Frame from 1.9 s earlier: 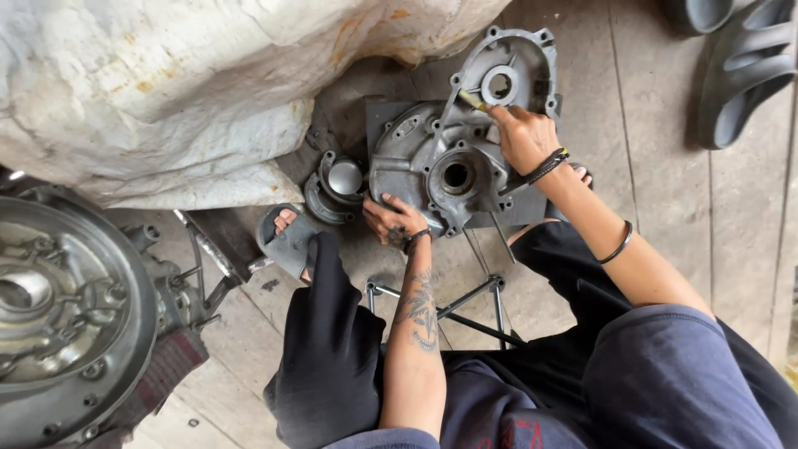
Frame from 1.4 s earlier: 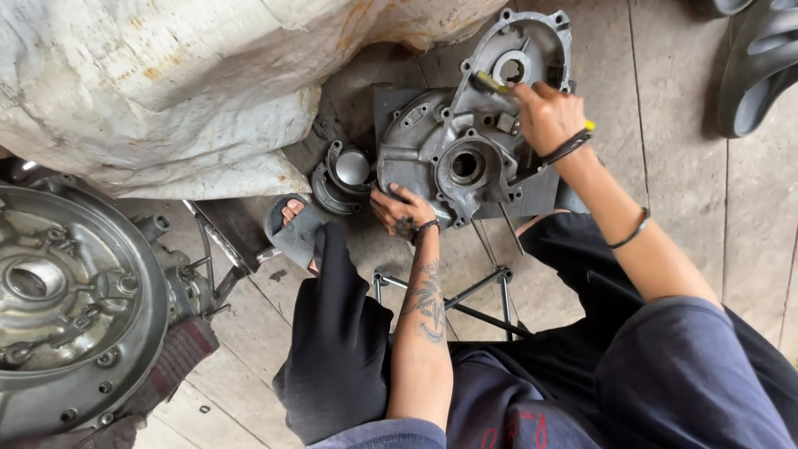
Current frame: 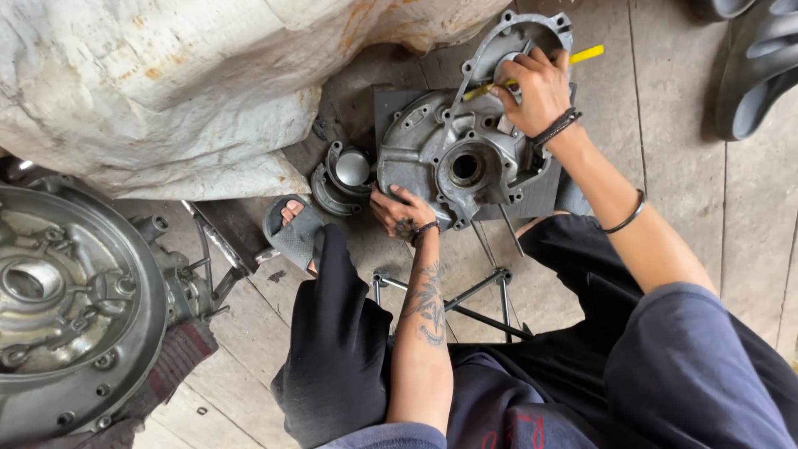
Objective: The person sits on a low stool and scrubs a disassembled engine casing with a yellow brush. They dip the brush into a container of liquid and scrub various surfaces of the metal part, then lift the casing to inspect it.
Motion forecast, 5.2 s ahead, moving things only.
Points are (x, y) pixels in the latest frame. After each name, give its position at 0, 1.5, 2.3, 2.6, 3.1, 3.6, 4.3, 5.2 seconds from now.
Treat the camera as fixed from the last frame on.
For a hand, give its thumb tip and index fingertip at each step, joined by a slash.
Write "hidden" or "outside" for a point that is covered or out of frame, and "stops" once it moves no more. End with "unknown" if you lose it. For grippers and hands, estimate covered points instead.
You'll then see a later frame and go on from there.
yellow-handled wire brush: (532, 74) (519, 95) (511, 70) (553, 48) (532, 58) (506, 80) (491, 81) (512, 84)
right hand: (494, 89)/(507, 83) (482, 122)/(489, 114) (482, 112)/(481, 100) (509, 97)/(513, 80) (487, 86)/(498, 80) (474, 117)/(486, 102) (461, 126)/(470, 114) (476, 122)/(483, 106)

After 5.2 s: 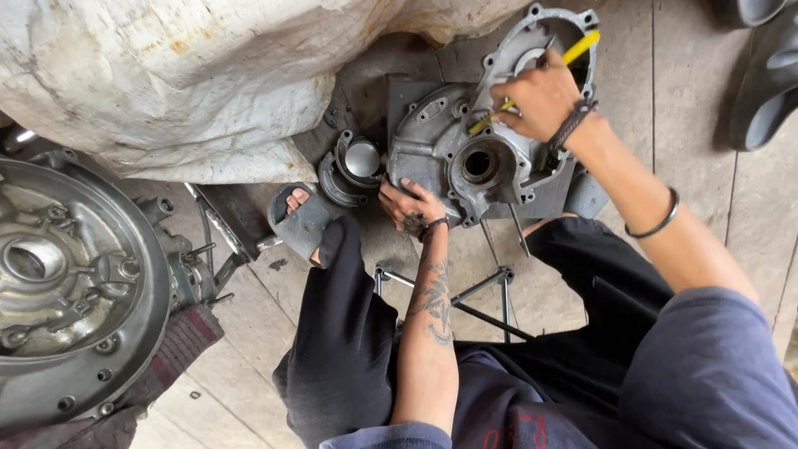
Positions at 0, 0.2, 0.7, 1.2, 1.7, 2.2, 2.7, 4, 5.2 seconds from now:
yellow-handled wire brush: (534, 82) (544, 78) (561, 87) (549, 120) (527, 103) (503, 104) (547, 134) (496, 232) (581, 248)
grey metal engine casing half: (491, 125) (489, 125) (491, 125) (488, 125) (490, 126) (493, 128) (486, 127) (466, 121) (541, 128)
left hand: (400, 181)/(387, 178) (399, 180)/(386, 181) (399, 179)/(385, 179) (400, 180)/(384, 177) (399, 181)/(385, 179) (398, 182)/(382, 186) (396, 182)/(379, 181) outside outside
right hand: (493, 119)/(501, 104) (502, 112)/(510, 96) (525, 80)/(532, 88) (518, 102)/(530, 95) (530, 82)/(539, 59) (516, 52)/(514, 65) (519, 111)/(526, 108) (494, 208)/(480, 226) (590, 219)/(559, 232)

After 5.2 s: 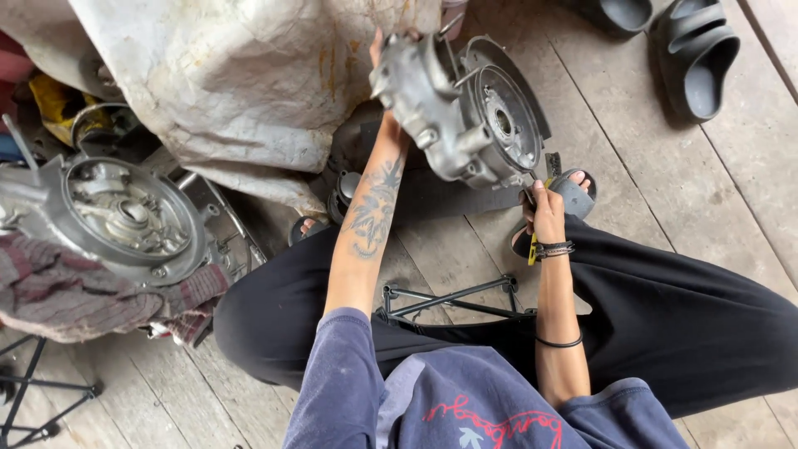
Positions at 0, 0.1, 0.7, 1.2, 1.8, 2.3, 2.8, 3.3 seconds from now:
yellow-handled wire brush: (542, 210) (550, 209) (535, 207) (538, 199) (547, 170) (547, 171) (546, 175) (469, 233)
grey metal engine casing half: (461, 112) (472, 116) (452, 134) (454, 141) (458, 143) (463, 147) (463, 151) (462, 156)
left hand: (379, 38)/(394, 18) (374, 49)/(394, 29) (373, 88)/(396, 76) (371, 119)/(384, 121) (386, 157)/(391, 140) (394, 157)/(398, 155) (414, 176)/(395, 156) (373, 192)/(362, 190)
right hand: (537, 180)/(519, 202) (552, 183)/(536, 203) (530, 188)/(517, 207) (522, 182)/(526, 203) (528, 155)/(544, 172) (531, 155)/(545, 174) (535, 159)/(548, 172) (470, 234)/(467, 221)

